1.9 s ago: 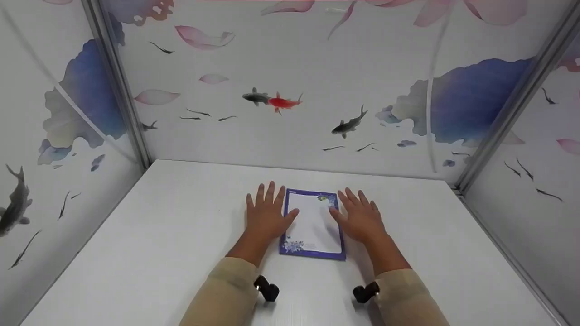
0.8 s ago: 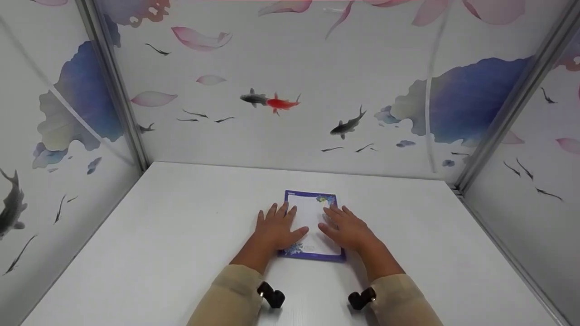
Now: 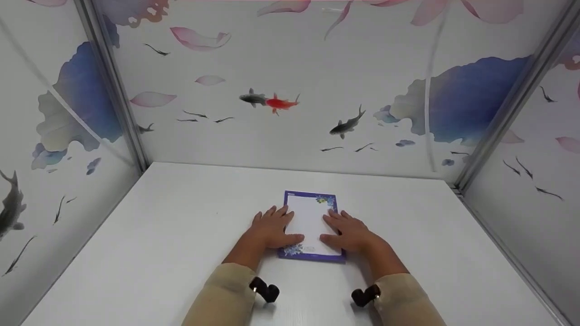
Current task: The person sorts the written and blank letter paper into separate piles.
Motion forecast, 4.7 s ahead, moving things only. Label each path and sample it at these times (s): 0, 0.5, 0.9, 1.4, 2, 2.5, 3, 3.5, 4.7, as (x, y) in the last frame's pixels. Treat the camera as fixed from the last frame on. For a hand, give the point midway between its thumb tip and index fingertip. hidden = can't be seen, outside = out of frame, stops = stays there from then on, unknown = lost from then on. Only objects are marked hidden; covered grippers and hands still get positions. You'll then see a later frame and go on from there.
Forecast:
blue-bordered letter paper: (311, 225) (311, 226) (311, 224) (312, 223) (311, 225) (311, 223) (312, 217) (312, 216) (332, 217)

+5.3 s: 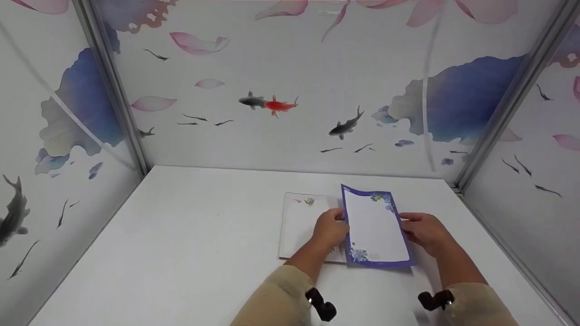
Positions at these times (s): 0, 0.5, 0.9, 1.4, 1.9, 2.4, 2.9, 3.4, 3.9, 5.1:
blue-bordered letter paper: (374, 226) (390, 232) stops
left hand: (349, 218) (365, 225) (363, 229) (366, 229) (356, 219) (324, 207) (295, 199) (290, 203) (300, 220) (303, 230)
right hand: (403, 221) (421, 227) (423, 231) (429, 231) (417, 223) (381, 211) (356, 206) (343, 208) (331, 222) (326, 237)

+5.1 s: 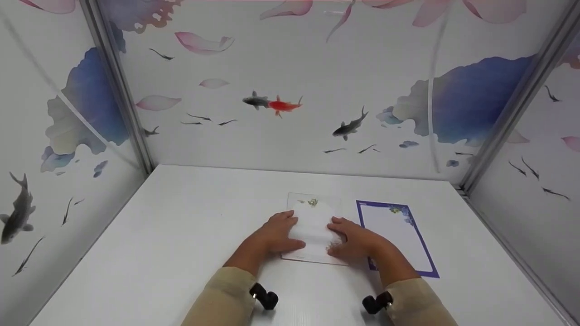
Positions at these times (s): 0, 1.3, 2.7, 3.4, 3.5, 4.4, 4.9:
blank white floral letter paper: (314, 227) (315, 225) (316, 225) (326, 222) (331, 223) (376, 229) (392, 234)
left hand: (306, 230) (300, 224) (294, 215) (303, 210) (308, 211) (349, 216) (365, 223)
right hand: (329, 238) (338, 230) (346, 219) (357, 214) (362, 215) (406, 221) (422, 227)

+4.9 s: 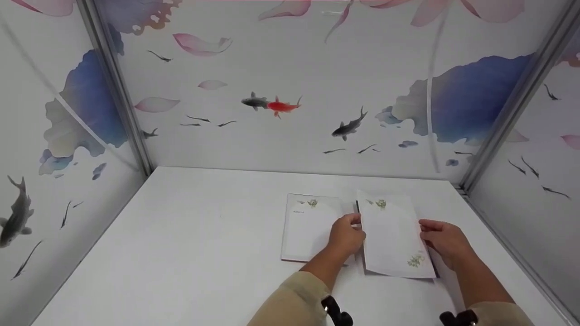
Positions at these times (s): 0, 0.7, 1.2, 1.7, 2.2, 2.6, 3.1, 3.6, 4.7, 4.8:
left hand: (365, 223) (368, 230) (365, 224) (343, 215) (306, 204) (286, 202) (294, 214) (302, 236) stops
right hand: (422, 227) (427, 228) (423, 224) (393, 214) (361, 210) (349, 208) (342, 216) (333, 238) (333, 242) (333, 242)

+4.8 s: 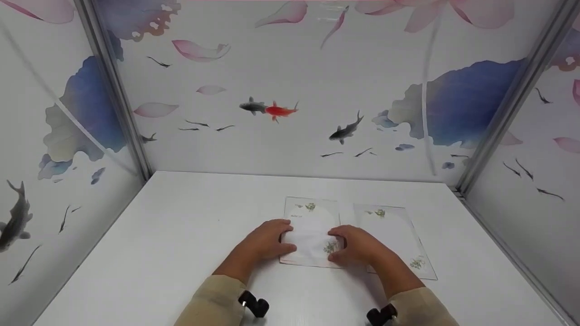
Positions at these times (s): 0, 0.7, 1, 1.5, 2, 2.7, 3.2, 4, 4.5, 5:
written white floral letter paper: (313, 231) (312, 231) (312, 231) (313, 225) (312, 227) (290, 223) (257, 222) (234, 226) stops
left hand: (298, 237) (298, 236) (299, 235) (290, 222) (289, 221) (267, 215) (234, 216) (212, 217) (211, 218) (234, 211)
right hand: (331, 245) (332, 245) (333, 241) (343, 226) (345, 224) (324, 220) (292, 220) (271, 224) (273, 224) (293, 215)

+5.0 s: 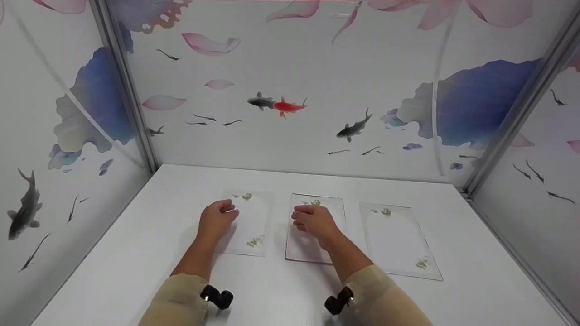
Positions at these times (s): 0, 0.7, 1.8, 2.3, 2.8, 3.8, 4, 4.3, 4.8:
left hand: (240, 206) (287, 209) (308, 226) (311, 240) (310, 239) (308, 235) (307, 233) (299, 222) (297, 221)
right hand: (298, 212) (336, 212) (338, 232) (336, 245) (336, 245) (337, 240) (338, 240) (345, 230) (350, 227)

